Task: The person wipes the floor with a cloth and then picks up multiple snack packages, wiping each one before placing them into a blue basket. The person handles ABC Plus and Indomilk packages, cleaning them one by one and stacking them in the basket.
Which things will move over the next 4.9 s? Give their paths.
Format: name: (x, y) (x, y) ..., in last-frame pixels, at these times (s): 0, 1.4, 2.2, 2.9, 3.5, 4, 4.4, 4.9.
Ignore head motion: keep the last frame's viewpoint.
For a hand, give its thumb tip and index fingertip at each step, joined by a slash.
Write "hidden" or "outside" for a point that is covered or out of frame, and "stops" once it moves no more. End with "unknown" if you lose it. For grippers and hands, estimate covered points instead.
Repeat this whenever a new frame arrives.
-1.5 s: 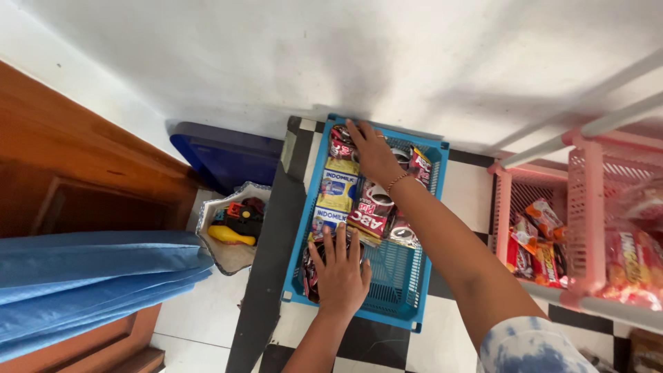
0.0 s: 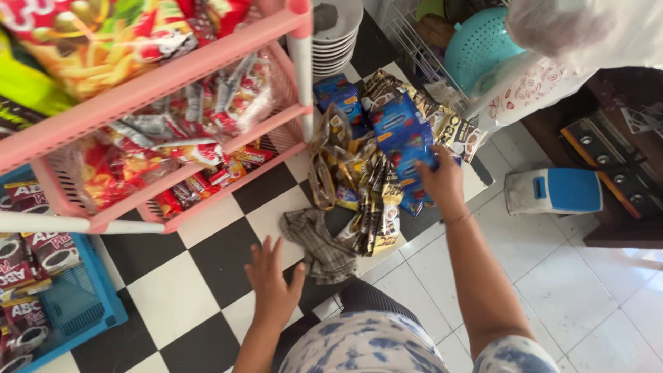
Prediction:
strip of blue sachets: (406, 145) (243, 272) (175, 315) (171, 333) stops
grey checked cloth: (319, 247) (319, 247) (286, 242) (187, 309) (194, 312) (210, 302) (245, 272) (264, 275)
left hand: (302, 267)/(280, 240) (203, 292)/(189, 278) (202, 321)/(178, 305) (232, 340)/(214, 317) (233, 344)/(217, 316) (234, 344)/(216, 313) (234, 344)/(216, 312) (246, 333)/(226, 306)
right hand: (415, 164)/(432, 146) (347, 235)/(341, 225) (308, 257)/(299, 232) (227, 322)/(203, 306) (236, 320)/(212, 306) (254, 302)/(231, 290) (279, 278)/(263, 256) (292, 258)/(275, 242)

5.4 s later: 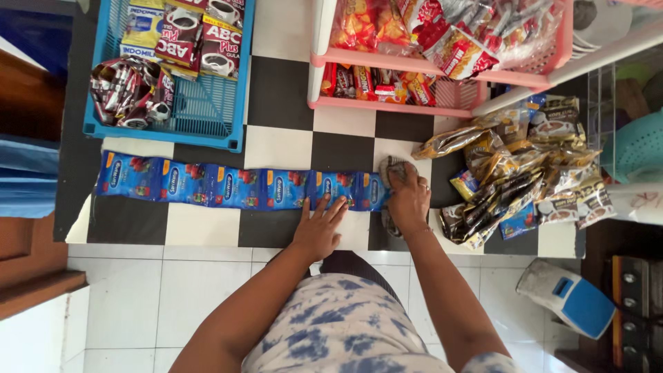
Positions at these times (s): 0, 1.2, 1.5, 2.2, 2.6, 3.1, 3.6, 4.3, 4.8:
strip of blue sachets: (259, 189) (269, 190) (268, 192) (296, 196) (307, 188) (310, 191) (316, 186) (334, 194) (329, 192)
grey checked cloth: (395, 190) (354, 185) (336, 183) (354, 195) (323, 195) (329, 191) (296, 182) (308, 189) (290, 197)
left hand: (339, 236)/(345, 205) (328, 242)/(319, 212) (326, 244)/(310, 213) (315, 246)/(303, 215) (323, 243)/(312, 215) (322, 243)/(312, 212) (326, 243)/(315, 217) (306, 237)/(297, 212) (301, 238)/(286, 214)
right hand: (394, 197)/(385, 174) (363, 197)/(343, 180) (343, 192)/(328, 173) (357, 210)/(340, 188) (338, 220)/(316, 201) (335, 197)/(315, 185) (305, 191)/(287, 181) (318, 204)/(296, 190) (310, 216)/(287, 202)

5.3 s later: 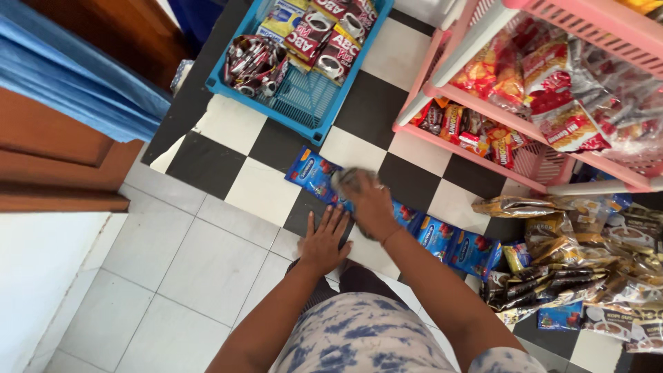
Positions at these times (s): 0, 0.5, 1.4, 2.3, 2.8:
grey checked cloth: (351, 184) (343, 169) (303, 176) (307, 188) (325, 188)
left hand: (350, 242)/(343, 213) (346, 241)/(341, 211) (336, 237)/(326, 213) stops
right hand: (358, 202)/(344, 183) (346, 191)/(333, 172) (312, 196)/(293, 183) (316, 208)/(299, 197) (335, 210)/(319, 200)

